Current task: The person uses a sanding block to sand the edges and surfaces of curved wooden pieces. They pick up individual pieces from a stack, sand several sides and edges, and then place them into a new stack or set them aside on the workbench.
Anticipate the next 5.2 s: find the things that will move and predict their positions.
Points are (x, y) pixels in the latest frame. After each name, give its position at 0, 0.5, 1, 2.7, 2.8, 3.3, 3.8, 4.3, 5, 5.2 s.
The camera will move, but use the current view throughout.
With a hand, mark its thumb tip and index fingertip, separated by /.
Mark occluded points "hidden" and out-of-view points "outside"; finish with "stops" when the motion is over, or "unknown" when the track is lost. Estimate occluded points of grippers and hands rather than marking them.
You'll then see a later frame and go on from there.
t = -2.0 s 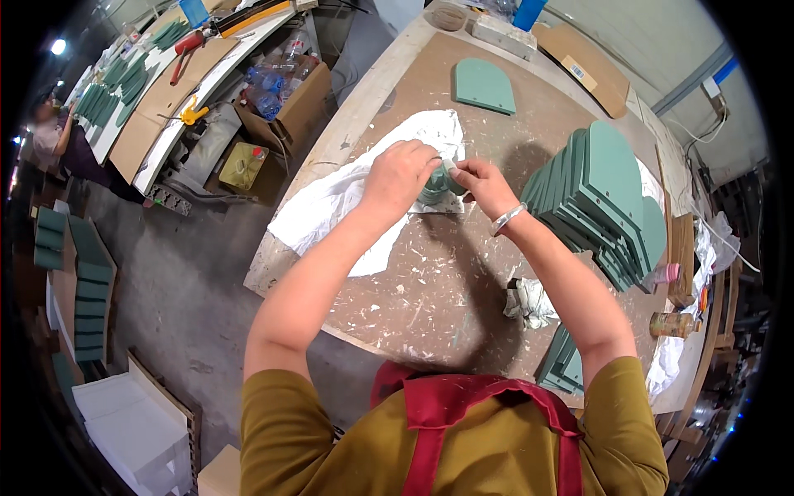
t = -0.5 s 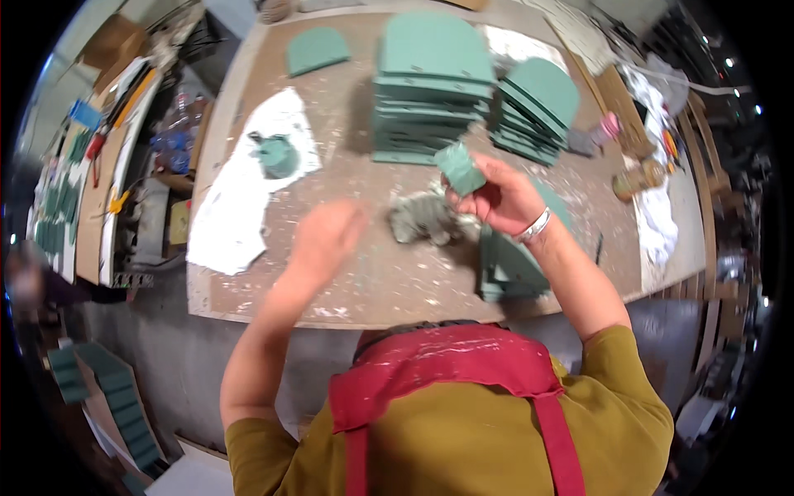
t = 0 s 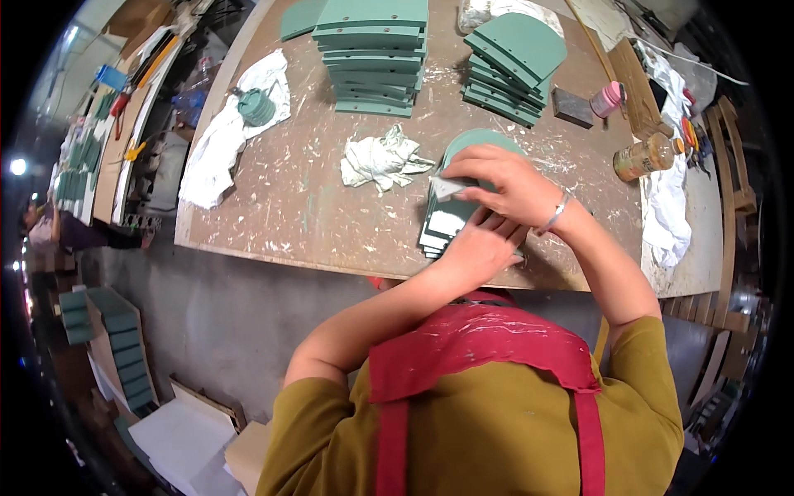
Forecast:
small green sanding block: (448, 187) (419, 206) (422, 192) (486, 121) (492, 124) (533, 178) (523, 238) (490, 263) (501, 255) (559, 274)
green arched wooden panel: (478, 190) (474, 188) (474, 189) (481, 186) (481, 186) (481, 186) (481, 186) (490, 199) (492, 201) (490, 193)
left hand: (515, 259)/(530, 220) (506, 253)/(519, 211) (506, 254)/(522, 212) (490, 223)/(498, 186) (489, 222)/(498, 185) (487, 222)/(497, 184) (489, 214)/(501, 180) (486, 221)/(509, 183) (489, 223)/(512, 183) (477, 199)/(498, 162)
right hand: (463, 196)/(449, 175) (430, 205)/(416, 197) (436, 189)/(422, 185) (493, 123)/(493, 116) (498, 127)/(499, 121) (538, 185)/(543, 180) (520, 252)/(529, 246) (484, 275)/(503, 260) (493, 267)/(510, 256) (552, 277)/(568, 270)

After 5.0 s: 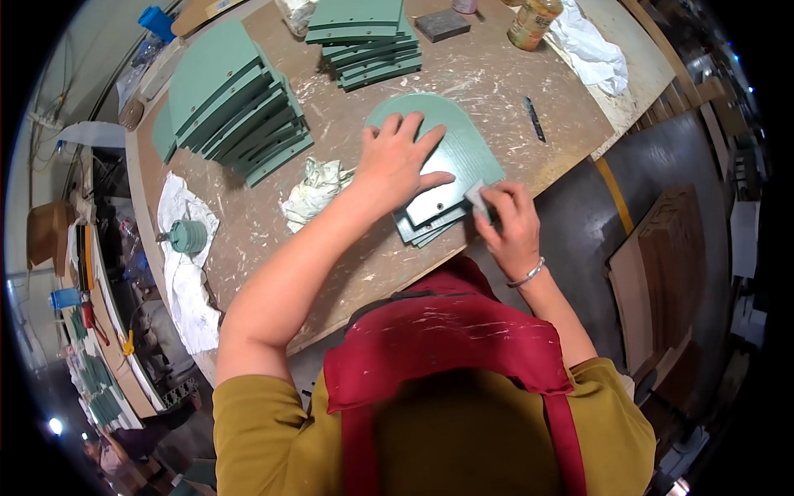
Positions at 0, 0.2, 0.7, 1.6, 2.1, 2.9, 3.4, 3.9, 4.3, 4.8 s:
small green sanding block: (478, 197) (540, 173) (456, 135) (424, 171) (397, 195) (393, 197) (388, 195) (388, 197) (388, 193) (517, 67)
crumpled stained white rag: (314, 192) (314, 192) (421, 201) (390, 107) (441, 88) (489, 109) (471, 101) (489, 181) (484, 193) (474, 151)
left hand: (446, 178)/(439, 129) (420, 167)/(413, 122) (414, 216)/(413, 180) (384, 105)/(373, 100) (441, 83)/(428, 75) (487, 101)/(482, 91) (472, 95)/(459, 82) (501, 179)/(501, 162) (494, 190)/(501, 174) (471, 149)/(470, 129)
right hand: (480, 213)/(486, 193) (536, 180)/(544, 164) (467, 128)/(458, 121) (424, 177)/(419, 163) (393, 205)/(392, 189) (387, 206)/(387, 194) (382, 207)/(385, 192) (384, 210)/(384, 193) (382, 205)/(384, 190) (540, 63)/(521, 54)

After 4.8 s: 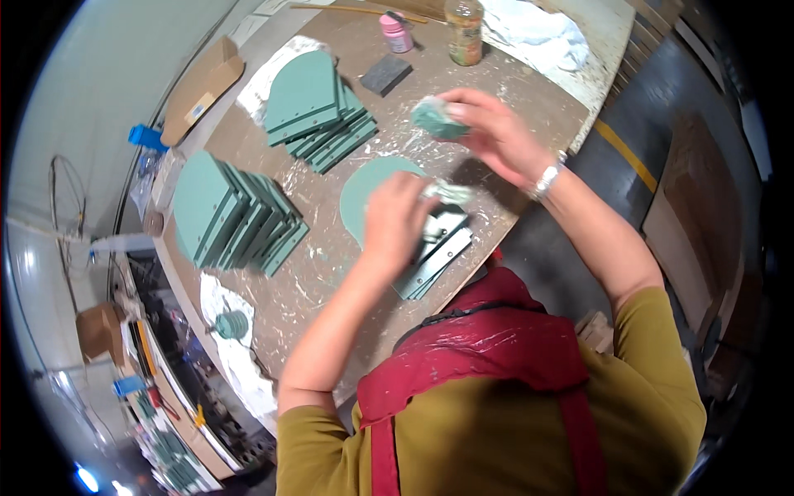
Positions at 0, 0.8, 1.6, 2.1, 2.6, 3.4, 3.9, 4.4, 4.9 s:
small green sanding block: (437, 118) (371, 176) (452, 150) (462, 159) (457, 150) (360, 248) (358, 256) (358, 237) (358, 191)
crumpled stained white rag: (443, 198) (438, 282) (325, 284) (330, 296) stops
green arched wooden panel: (399, 213) (399, 213) (399, 213) (361, 218) (409, 214) (418, 200) stops
left hand: (435, 202)/(428, 183) (443, 300)/(449, 272) (361, 282)/(350, 289) (320, 263)/(330, 264) (460, 269)/(454, 238) (476, 253)/(450, 217) (473, 250)/(445, 217) (475, 253)/(448, 218) (474, 251)/(451, 219)
right hand: (456, 104)/(438, 100) (369, 166)/(367, 171) (464, 138)/(450, 138) (476, 147)/(461, 148) (464, 140)/(452, 136) (375, 247)/(363, 243) (375, 255)/(366, 251) (371, 236)/(363, 233) (366, 190)/(362, 183)

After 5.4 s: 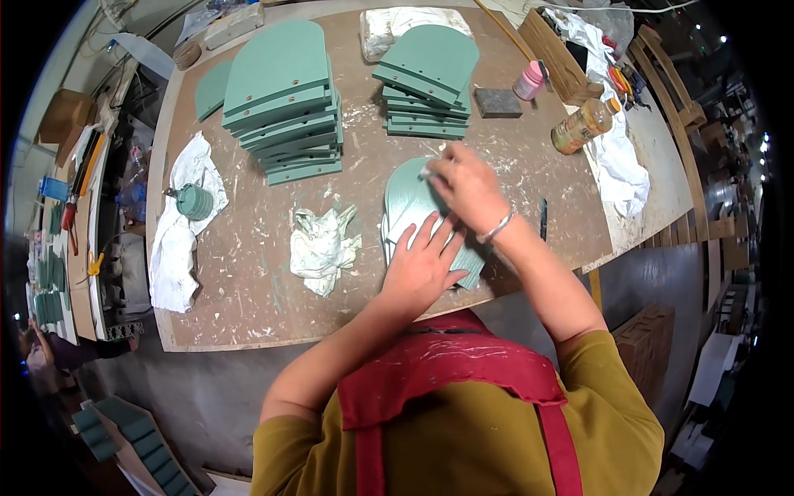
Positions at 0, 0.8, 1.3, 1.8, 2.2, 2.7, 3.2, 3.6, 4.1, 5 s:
small green sanding block: (427, 172) (481, 164) (521, 183) (514, 208) (496, 257) (479, 284) (460, 316) (509, 291) (444, 299) (472, 288)
left hand: (464, 272)/(460, 233) (460, 270)/(463, 229) (444, 261)/(450, 217) (433, 263)/(443, 217) (435, 260)/(448, 215) (440, 256)/(456, 214) (445, 246)/(464, 209) (453, 249)/(459, 206) (460, 243)/(465, 197) (462, 231)/(463, 194)
right hand: (437, 181)/(433, 167) (478, 166)/(486, 160) (524, 192)/(522, 175) (519, 222)/(517, 195) (499, 272)/(500, 246) (482, 296)/(489, 272) (459, 331)/(464, 304) (500, 303)/(515, 283) (438, 312)/(452, 289) (463, 300)/(480, 278)

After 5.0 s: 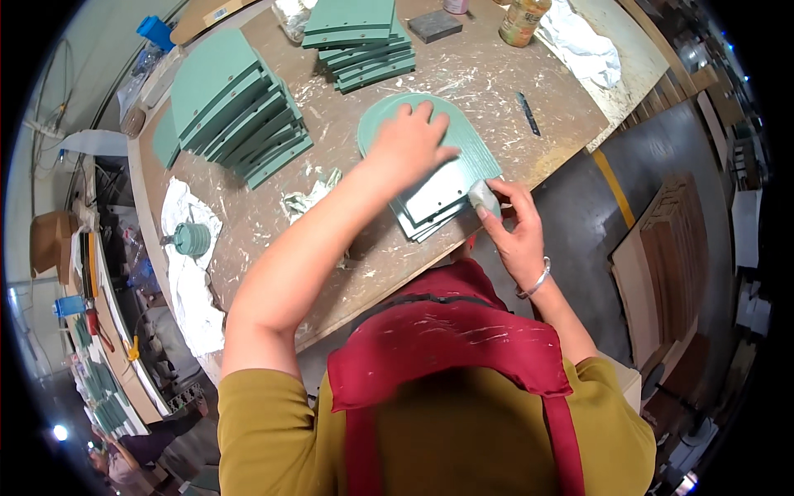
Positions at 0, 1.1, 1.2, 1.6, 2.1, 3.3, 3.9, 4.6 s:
small green sanding block: (484, 198) (443, 152) (444, 153) (435, 159) (428, 167) (401, 178) (403, 182) (449, 74)
crumpled stained white rag: (309, 198) (398, 174) (367, 141) (390, 102) (403, 82) (463, 123) (497, 141) (466, 166)
left hand: (450, 149)/(436, 115) (406, 200)/(409, 179) (371, 171)/(368, 153) (384, 120)/(378, 104) (404, 103)/(400, 85) (468, 112)/(466, 99) (505, 145)/(496, 128) (473, 191)/(487, 159)
right hand: (480, 214)/(487, 185) (451, 151)/(441, 138) (448, 154)/(441, 141) (437, 169)/(435, 147) (428, 177)/(428, 156) (397, 194)/(398, 168) (396, 194)/(398, 168) (458, 75)/(441, 69)

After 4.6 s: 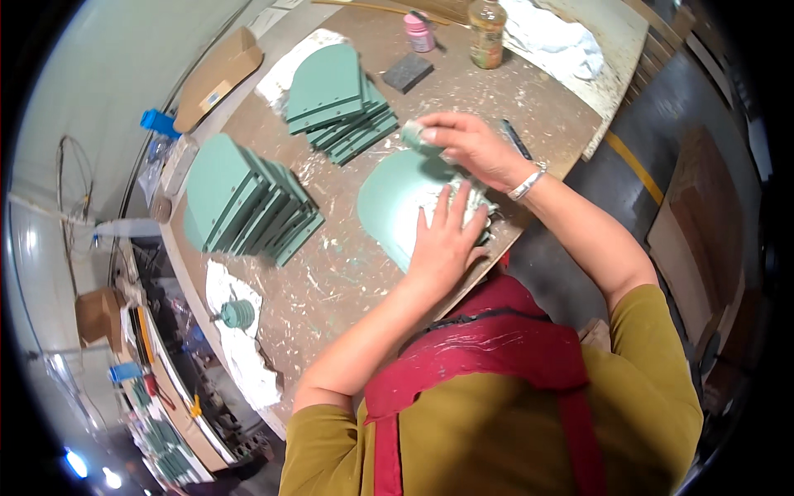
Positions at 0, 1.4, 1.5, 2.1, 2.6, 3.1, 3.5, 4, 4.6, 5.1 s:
small green sanding block: (419, 136) (493, 146) (495, 142) (478, 129) (478, 136) (378, 60) (354, 61) (350, 59) (409, 56) (438, 113)
crumpled stained white rag: (466, 208) (362, 307) stops
green arched wooden panel: (417, 208) (398, 205) (404, 220) (285, 68) (321, 88) (317, 88) (315, 85) (312, 78) (315, 72) (315, 95)
left hand: (473, 236)/(479, 204) (361, 248)/(367, 249) (359, 252)/(366, 254) (252, 74)/(256, 82) (288, 101)/(288, 116) (292, 105)/(282, 121) (295, 106)/(292, 117) (291, 99)/(283, 108) (325, 101)/(317, 65) (349, 135)/(327, 95)
right hand: (427, 137)/(412, 131) (505, 138)/(486, 136) (506, 135)/(488, 132) (490, 120)/(475, 123) (490, 127)/(475, 130) (388, 52)/(374, 56) (361, 52)/(348, 57) (356, 50)/(344, 54) (423, 47)/(412, 50) (450, 105)/(440, 108)

